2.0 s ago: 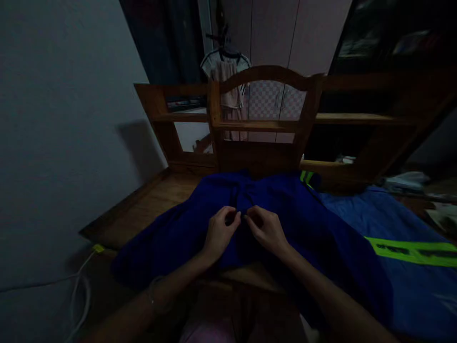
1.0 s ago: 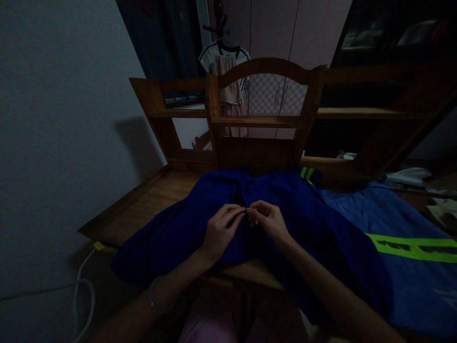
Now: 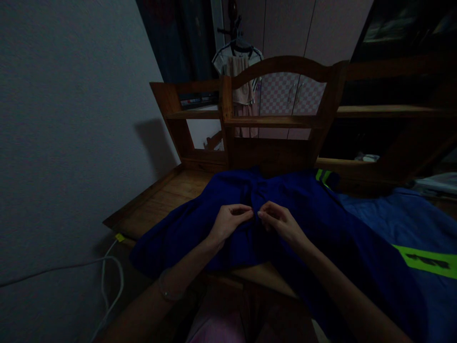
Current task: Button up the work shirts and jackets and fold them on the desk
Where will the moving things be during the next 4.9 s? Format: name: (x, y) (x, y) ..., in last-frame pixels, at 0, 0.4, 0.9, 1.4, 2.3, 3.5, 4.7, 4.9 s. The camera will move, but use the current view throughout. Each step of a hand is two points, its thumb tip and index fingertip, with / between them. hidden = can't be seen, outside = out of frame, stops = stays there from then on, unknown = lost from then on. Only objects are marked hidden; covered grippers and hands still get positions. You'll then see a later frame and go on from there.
left hand: (255, 213)/(254, 210) (254, 216)/(253, 215) (250, 218)/(251, 219) (251, 217)/(252, 217) (248, 216)/(249, 215) (247, 220)/(252, 219) (242, 195)/(247, 198) (247, 199)/(252, 202)
right hand: (260, 214)/(261, 217) (255, 219)/(259, 220) (260, 221)/(253, 218) (259, 219)/(257, 215) (256, 221)/(259, 215) (260, 217)/(256, 214) (251, 221)/(255, 222) (250, 220)/(255, 232)

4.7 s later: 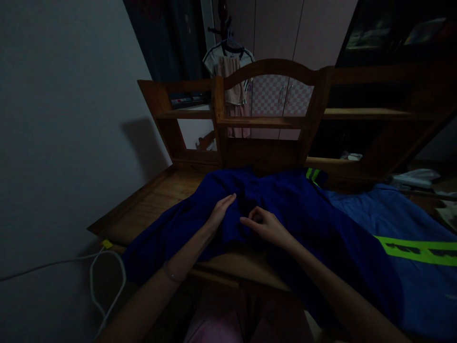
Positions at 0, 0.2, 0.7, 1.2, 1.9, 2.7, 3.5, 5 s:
left hand: (236, 194)/(241, 198) (241, 198)/(247, 201) (238, 201)/(236, 202) (248, 226)/(250, 220) (247, 232)/(243, 231) (245, 235)/(241, 235) (244, 233)/(245, 229) (243, 229)/(242, 228)
right hand: (246, 220)/(250, 221) (245, 219)/(250, 231) (250, 221)/(255, 227) (255, 214)/(259, 220) (253, 230)/(258, 233) (251, 231)/(252, 231) (250, 226)/(251, 227) (250, 227)/(249, 226)

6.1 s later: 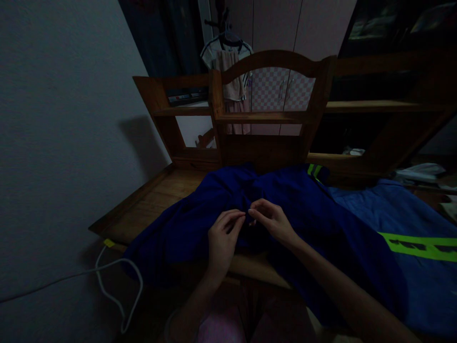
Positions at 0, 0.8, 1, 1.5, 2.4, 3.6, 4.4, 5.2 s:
left hand: (244, 218)/(245, 213) (246, 218)/(241, 206) (248, 218)/(242, 206) (246, 219)/(247, 208) (244, 218)/(244, 217) (241, 223)/(240, 219) (244, 225)/(247, 222) (226, 210)/(224, 208)
right hand: (251, 213)/(252, 212) (251, 214)/(253, 214) (252, 214)/(255, 213) (253, 212)/(253, 210) (252, 214)/(252, 216) (250, 219)/(248, 222) (248, 217)/(249, 218) (259, 205)/(259, 206)

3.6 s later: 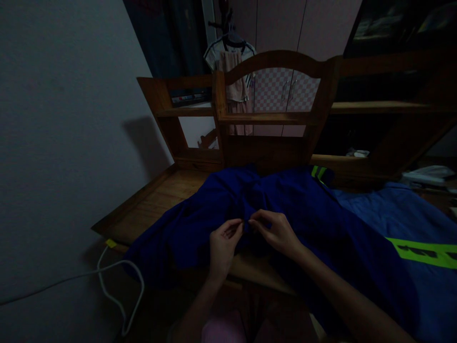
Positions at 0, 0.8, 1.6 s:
left hand: (244, 225)/(243, 222) (246, 227)/(250, 225) (228, 212)/(226, 210)
right hand: (253, 222)/(251, 225) (251, 220)/(252, 221) (262, 207)/(262, 209)

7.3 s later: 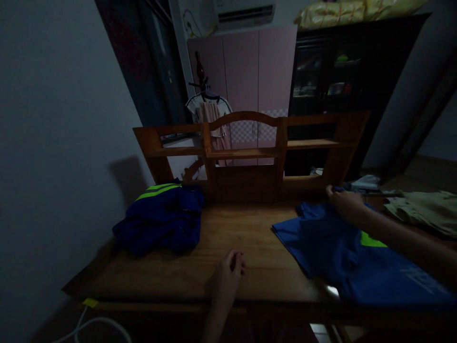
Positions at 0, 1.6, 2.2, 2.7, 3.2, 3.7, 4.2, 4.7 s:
light blue work shirt with neon stripes: (361, 252) (268, 142) (276, 255) (271, 253) (267, 246) stops
left hand: (241, 253)/(244, 257) (162, 34)/(169, 8) (230, 198)/(232, 196) (268, 234)/(266, 231) (271, 228)/(270, 227) (271, 236)/(268, 231) (272, 233)/(270, 231) (275, 235)/(274, 232)
right hand: (341, 197)/(334, 191) (444, 34)/(432, 50) (331, 208)/(328, 204) (276, 234)/(275, 227) (275, 226)/(272, 225) (274, 227)/(272, 228) (274, 234)/(271, 231) (276, 238)/(272, 234)

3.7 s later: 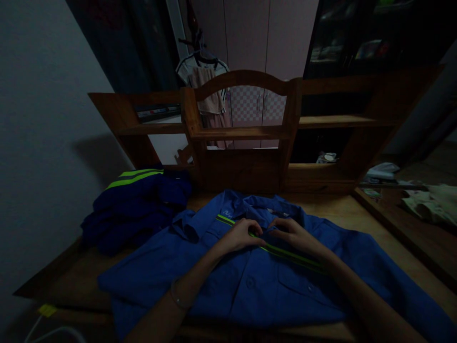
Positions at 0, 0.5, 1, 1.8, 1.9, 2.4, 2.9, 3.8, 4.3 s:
left hand: (266, 244)/(263, 236) (268, 241)/(266, 237) (271, 246)/(270, 241) (266, 245)/(266, 240) (267, 246)/(267, 241) (269, 243)/(268, 239) (265, 237)/(266, 232) (264, 224)/(266, 221) (265, 227)/(265, 226)
right hand: (271, 232)/(268, 232) (270, 243)/(267, 236) (271, 250)/(267, 241) (272, 245)/(268, 237) (273, 247)/(269, 237) (272, 237)/(269, 233) (273, 235)/(271, 230) (273, 225)/(271, 220) (271, 226)/(270, 222)

